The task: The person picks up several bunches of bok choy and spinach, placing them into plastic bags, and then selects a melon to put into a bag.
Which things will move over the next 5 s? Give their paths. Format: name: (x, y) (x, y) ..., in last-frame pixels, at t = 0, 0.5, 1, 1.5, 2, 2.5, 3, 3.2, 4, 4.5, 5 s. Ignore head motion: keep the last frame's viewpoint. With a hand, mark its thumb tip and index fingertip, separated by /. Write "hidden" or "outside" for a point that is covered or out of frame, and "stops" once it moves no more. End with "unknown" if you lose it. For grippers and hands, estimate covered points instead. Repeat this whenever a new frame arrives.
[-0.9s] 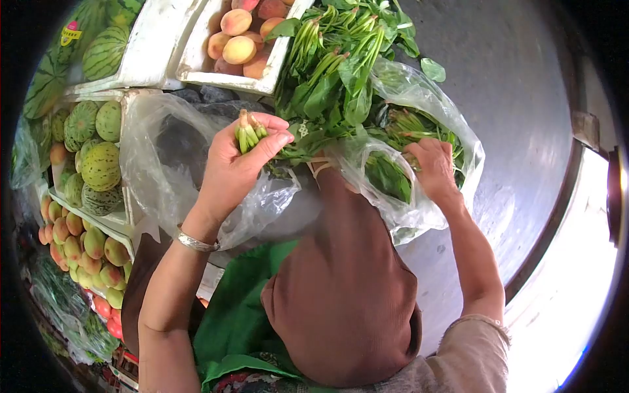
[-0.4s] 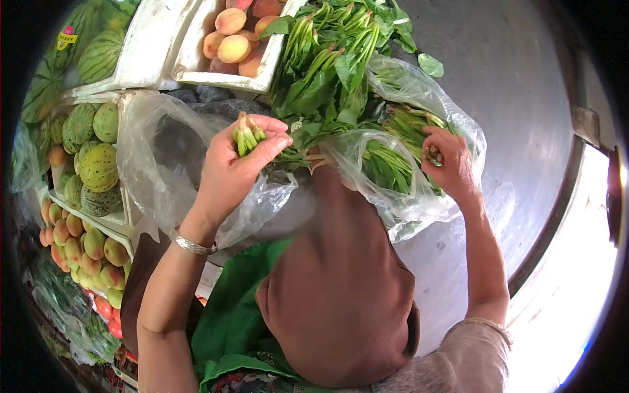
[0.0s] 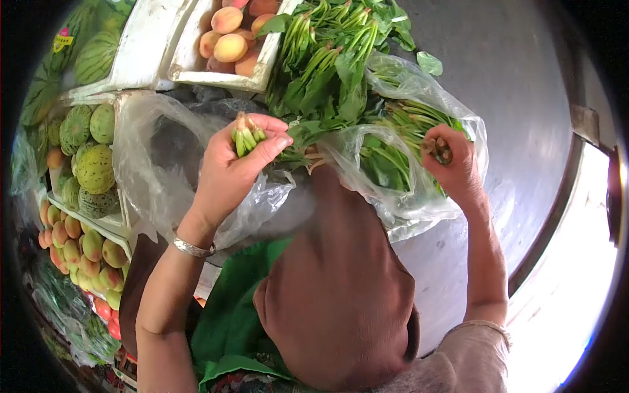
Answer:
bunch of leafy spinach: (263, 146) (249, 137) (213, 112) (201, 135) (265, 142) (233, 193) (245, 170) (246, 178) (231, 194) stops
handful of long-stemmed spinach: (408, 155) (490, 121) (280, 100) hidden hidden hidden hidden hidden hidden hidden hidden
clear plastic bag: (179, 162) (179, 162) (179, 162) (179, 162) (179, 162) (155, 189) (156, 232) (173, 207) (182, 200) (209, 188) (219, 187)
left hand: (280, 140)/(280, 130) (267, 133)/(268, 119) (217, 129)/(174, 17) (163, 106)/(157, 75) (166, 207)/(158, 144) (157, 245)/(162, 240) (174, 289)/(182, 282) (178, 262)/(184, 249) (184, 269)/(183, 265) (187, 266)/(192, 255) (192, 254)/(195, 244)
right hand: (430, 155)/(433, 141) (558, 97)/(553, 80) (238, 56)/outside (178, 107)/(203, 33) (206, 135)/(204, 130) (187, 189)/(193, 198) (171, 152)/(173, 169) (195, 171)/(199, 175) (207, 199)/(224, 186) (293, 236)/(299, 225) (301, 116)/(298, 104)

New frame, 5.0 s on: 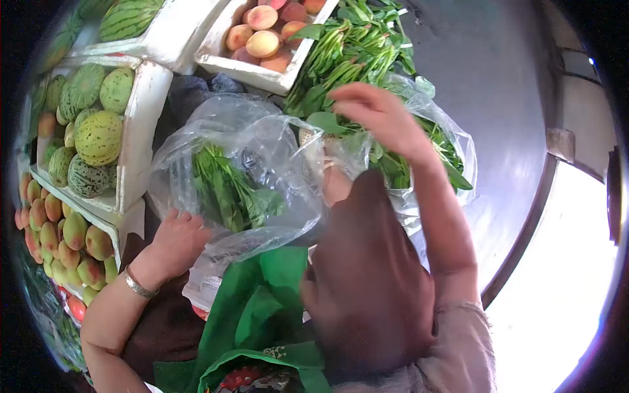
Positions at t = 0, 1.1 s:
clear plastic bag: (238, 175) (294, 153)
left hand: (196, 247)/(201, 237) (343, 163)/(364, 139)
right hand: (347, 111)/(339, 102) (422, 167)/(423, 147)

